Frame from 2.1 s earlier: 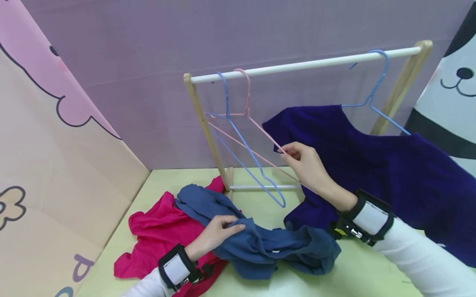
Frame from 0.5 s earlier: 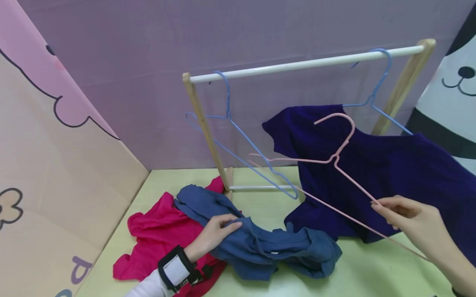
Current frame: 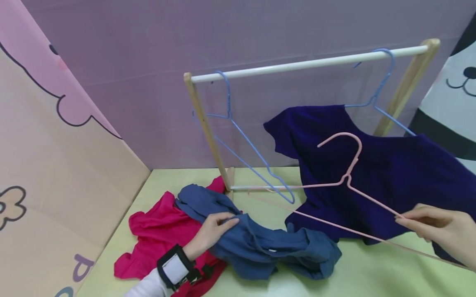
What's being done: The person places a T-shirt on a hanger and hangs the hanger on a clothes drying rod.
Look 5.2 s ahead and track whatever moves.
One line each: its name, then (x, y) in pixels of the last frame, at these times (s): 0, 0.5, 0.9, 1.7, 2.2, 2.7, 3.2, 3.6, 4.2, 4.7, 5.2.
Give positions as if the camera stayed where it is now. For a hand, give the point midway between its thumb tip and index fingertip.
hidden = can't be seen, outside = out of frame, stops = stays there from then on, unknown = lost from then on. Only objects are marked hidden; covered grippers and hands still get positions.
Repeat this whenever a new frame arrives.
pink wire hanger: (347, 177) (351, 183) (350, 189) (311, 211) (290, 221) (280, 219) (270, 217) (268, 217) (264, 215) (263, 214) (260, 220)
slate blue T-shirt: (255, 238) (254, 237) (255, 237) (255, 241) (257, 243) (257, 244) (258, 243) (257, 244) (256, 246) stops
left hand: (241, 219) (239, 218) (240, 218) (248, 232) (252, 236) (253, 231) (257, 225) (262, 225) (255, 225) (254, 224) (252, 228)
right hand: (401, 218) (409, 223) (410, 226) (364, 236) (341, 243) (328, 245) (317, 246) (314, 246) (329, 251) (315, 267) (310, 276)

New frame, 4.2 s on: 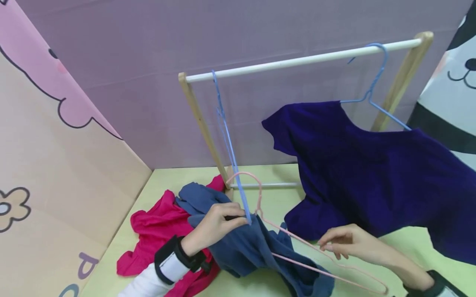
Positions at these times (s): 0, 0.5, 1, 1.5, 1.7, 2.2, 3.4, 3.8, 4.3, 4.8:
pink wire hanger: (260, 212) (259, 211) (256, 217) (248, 210) (246, 207) (246, 213) (264, 217) (262, 215) (268, 223) (292, 214)
slate blue T-shirt: (251, 243) (251, 242) (251, 245) (253, 243) (258, 245) (266, 245) (265, 247) (263, 248) (266, 251) (277, 249)
left hand: (251, 222) (250, 221) (248, 225) (242, 218) (240, 217) (239, 222) (251, 228) (252, 227) (256, 233) (252, 228)
right hand: (325, 247) (311, 262) (306, 271) (327, 273) (340, 264) (359, 239) (305, 227) (311, 237) (316, 247) (340, 247)

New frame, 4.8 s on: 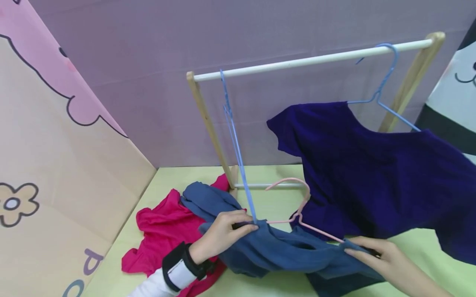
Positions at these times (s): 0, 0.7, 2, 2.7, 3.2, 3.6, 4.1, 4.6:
pink wire hanger: (298, 214) (313, 202) (341, 120) (349, 78) (346, 88) (339, 98) stops
slate blue T-shirt: (283, 249) (295, 250) (322, 193) (329, 167) (330, 170) (329, 174) stops
left hand: (258, 228) (252, 214) (239, 214) (233, 218) (228, 222) (225, 225) (222, 229) (212, 237)
right hand: (346, 248) (365, 247) (387, 177) (395, 133) (386, 139) (380, 145) (384, 148) (395, 150)

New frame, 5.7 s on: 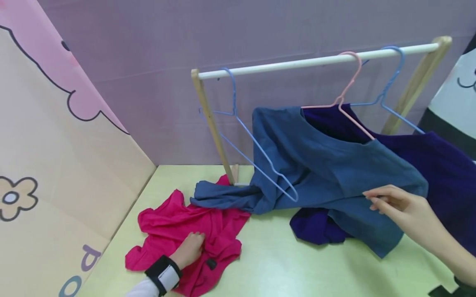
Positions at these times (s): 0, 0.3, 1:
magenta T-shirt: (186, 229) (189, 228) (204, 228)
left hand: (203, 246) (199, 243) (196, 205)

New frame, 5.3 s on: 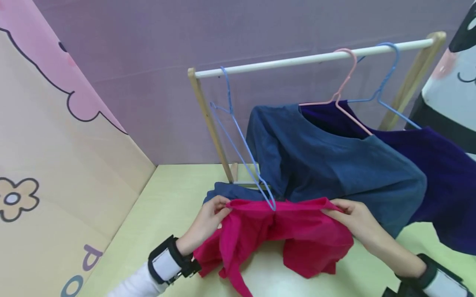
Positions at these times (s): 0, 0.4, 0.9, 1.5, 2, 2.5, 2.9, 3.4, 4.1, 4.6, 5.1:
blue wire hanger: (231, 112) (231, 112) (231, 112) (231, 112) (233, 111) (236, 102) (261, 111) (292, 122) (320, 168) (336, 173) (316, 183)
right hand: (322, 208) (325, 205) (319, 191) (259, 169) (260, 158) (267, 142) (293, 151) (330, 163) (374, 199) (401, 192) (384, 189)

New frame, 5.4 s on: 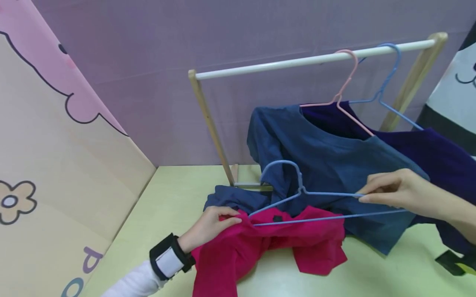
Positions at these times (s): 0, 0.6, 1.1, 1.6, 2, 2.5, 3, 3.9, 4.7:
blue wire hanger: (302, 191) (298, 187) (270, 195) (253, 198) (252, 192) (247, 187) (240, 185) (239, 197) (246, 198)
left hand: (244, 218) (245, 217) (246, 210) (250, 206) (251, 203) (248, 197) (241, 194) (239, 205) (246, 206)
right hand: (364, 199) (353, 204) (317, 215) (296, 218) (294, 208) (290, 226) (311, 241) (333, 223) (307, 211)

